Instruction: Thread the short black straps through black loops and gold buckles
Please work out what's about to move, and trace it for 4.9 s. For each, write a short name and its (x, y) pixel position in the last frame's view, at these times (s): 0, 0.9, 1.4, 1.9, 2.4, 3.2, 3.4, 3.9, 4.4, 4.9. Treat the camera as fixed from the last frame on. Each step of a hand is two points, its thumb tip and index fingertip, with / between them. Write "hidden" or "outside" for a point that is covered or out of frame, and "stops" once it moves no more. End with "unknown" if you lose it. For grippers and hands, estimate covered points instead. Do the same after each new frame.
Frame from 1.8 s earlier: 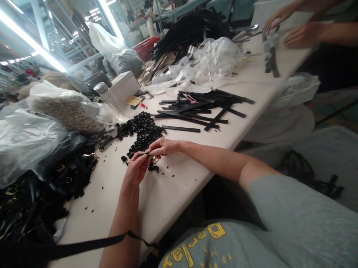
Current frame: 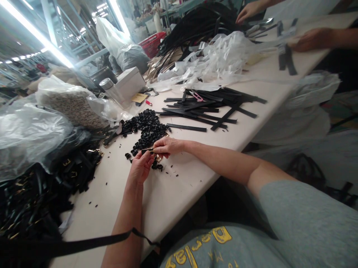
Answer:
short black strap: (148, 150) (150, 152) (149, 153) (147, 152) (148, 151) (149, 150) (149, 149) (154, 151) (161, 151) (152, 139)
left hand: (150, 150)/(147, 151) (150, 152)/(148, 153) (150, 154)/(147, 154) (153, 151)/(147, 152) (149, 151)/(146, 152) (153, 150)/(148, 150) (153, 151)/(148, 151) (156, 153)/(153, 147) (159, 157)/(157, 155) (151, 151)/(150, 150)
right hand: (153, 152)/(157, 155) (154, 155)/(156, 157) (154, 157)/(158, 159) (157, 153)/(156, 157) (154, 154)/(156, 157) (156, 151)/(156, 156) (157, 151)/(157, 156) (158, 154)/(158, 156) (160, 155)/(160, 156) (156, 142)/(159, 142)

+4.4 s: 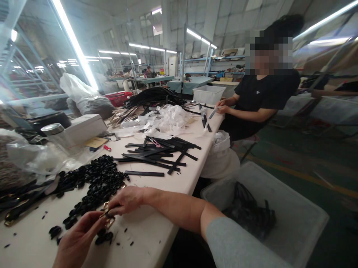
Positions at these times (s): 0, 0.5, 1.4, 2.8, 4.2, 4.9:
short black strap: (111, 211) (101, 195) (101, 195) (103, 190) (92, 196) (85, 196)
gold buckle: (105, 211) (90, 221) (98, 206) hidden hidden hidden
left hand: (106, 221)/(104, 218) (96, 214)/(95, 213) (96, 210)/(95, 208) (62, 245)/(64, 244) (92, 205)/(90, 205) unknown
right hand: (110, 216)/(110, 217) (105, 199)/(110, 198) (98, 202)/(97, 205) (109, 195)/(112, 199) (102, 200)/(105, 204) (101, 206)/(105, 203)

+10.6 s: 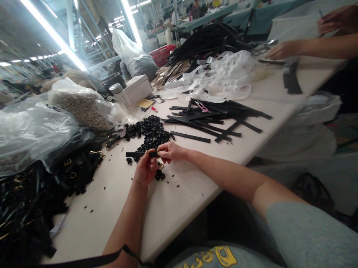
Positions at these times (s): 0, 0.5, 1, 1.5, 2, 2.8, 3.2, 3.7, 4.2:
short black strap: (141, 154) (139, 150) (139, 148) (138, 147) (140, 148) (135, 153) (142, 156) (152, 161) (168, 169)
pink thread snips: (201, 106) (201, 106) (201, 106) (201, 106) (201, 106) (201, 106) (201, 106) (200, 103) (224, 103)
left hand: (148, 151)/(153, 151) (154, 151)/(155, 146) (152, 150)/(156, 145) (154, 153)/(156, 146) (155, 151)/(154, 151) (142, 151)/(146, 151) (145, 154)/(145, 149) (155, 156)/(155, 148) (171, 165)/(176, 155)
right hand: (158, 155)/(158, 158) (157, 152)/(155, 155) (155, 151)/(155, 154) (154, 151)/(156, 155) (155, 152)/(157, 155) (155, 161)/(156, 160) (175, 116)/(174, 118) (203, 108)/(205, 106) (225, 100)/(221, 103)

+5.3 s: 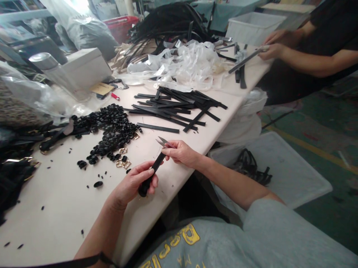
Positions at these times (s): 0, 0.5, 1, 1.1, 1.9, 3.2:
short black strap: (152, 171) (154, 173) (155, 173) (154, 174) (159, 166) (149, 169)
pink thread snips: (167, 144) (180, 143) (179, 153) (178, 156) (176, 145) (170, 150)
left hand: (154, 171)/(161, 163) (156, 170)/(161, 166) (157, 173)/(161, 164) (156, 173)/(161, 164) (161, 173)/(159, 163) (150, 166)/(155, 157)
right hand: (159, 152)/(165, 153) (179, 143)/(176, 149) (176, 161)/(175, 155) (174, 166)/(173, 157) (168, 151)/(171, 153) (167, 154)/(170, 153)

